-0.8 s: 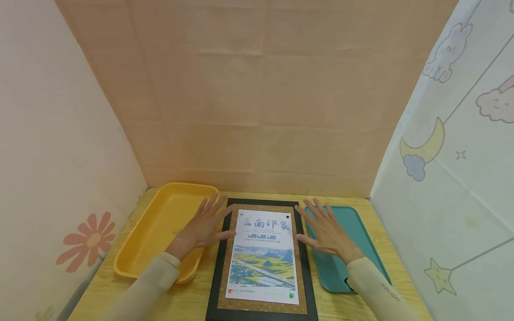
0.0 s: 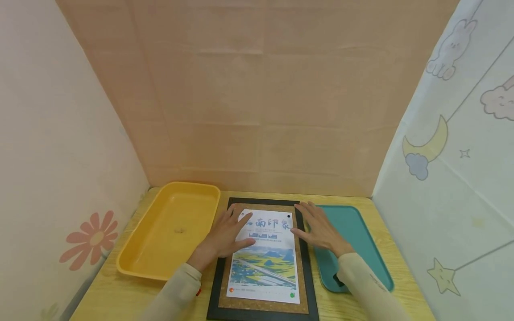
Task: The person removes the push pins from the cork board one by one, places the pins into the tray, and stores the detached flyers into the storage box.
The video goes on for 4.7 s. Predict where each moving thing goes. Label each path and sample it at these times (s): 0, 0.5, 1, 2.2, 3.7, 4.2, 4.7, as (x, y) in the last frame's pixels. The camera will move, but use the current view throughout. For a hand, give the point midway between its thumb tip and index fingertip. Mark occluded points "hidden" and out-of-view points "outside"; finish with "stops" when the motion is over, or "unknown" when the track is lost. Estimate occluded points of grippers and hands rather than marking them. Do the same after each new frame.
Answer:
left hand: (256, 230) (254, 239) (250, 242) stops

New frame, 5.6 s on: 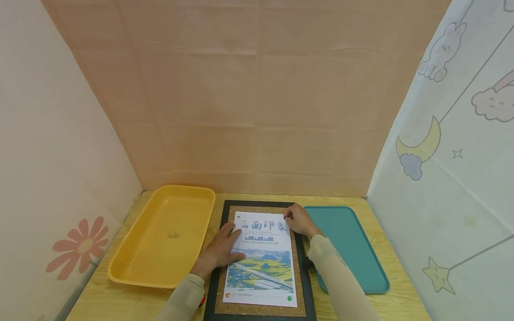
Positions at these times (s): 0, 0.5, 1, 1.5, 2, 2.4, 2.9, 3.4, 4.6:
black push pin: (285, 217) (285, 217) (285, 217) (286, 216) (290, 216) (299, 215) (309, 216) stops
right hand: (290, 221) (290, 221) (290, 221) (291, 220) (294, 220) (304, 218) (314, 218) stops

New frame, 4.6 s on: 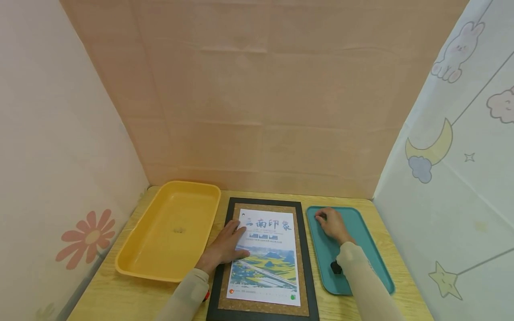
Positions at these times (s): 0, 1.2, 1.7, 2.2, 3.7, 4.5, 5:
right hand: (321, 219) (323, 219) (322, 221) (320, 229) (299, 280) (296, 300) (297, 302)

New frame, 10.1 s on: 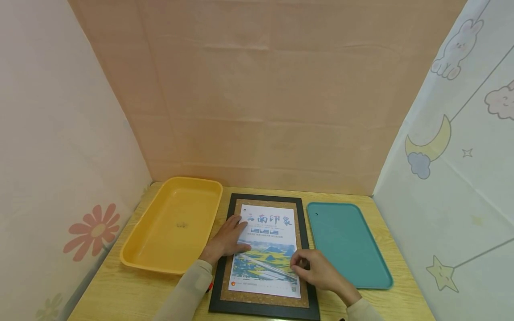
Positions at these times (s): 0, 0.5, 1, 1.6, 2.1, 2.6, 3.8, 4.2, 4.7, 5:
green push pin: (292, 267) (289, 257) (287, 253) (288, 249) (290, 245) (290, 245) (302, 234) (310, 229) (319, 223) (322, 218)
right hand: (296, 273) (293, 263) (293, 258) (293, 255) (296, 250) (296, 248) (308, 237) (316, 232) (326, 224) (329, 220)

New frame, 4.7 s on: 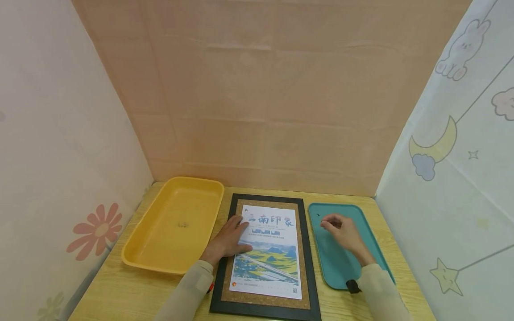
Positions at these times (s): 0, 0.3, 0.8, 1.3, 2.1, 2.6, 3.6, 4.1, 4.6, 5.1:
right hand: (328, 225) (331, 221) (332, 216) (331, 216) (330, 216) (329, 217) (328, 218) (326, 213) (309, 209) (283, 206)

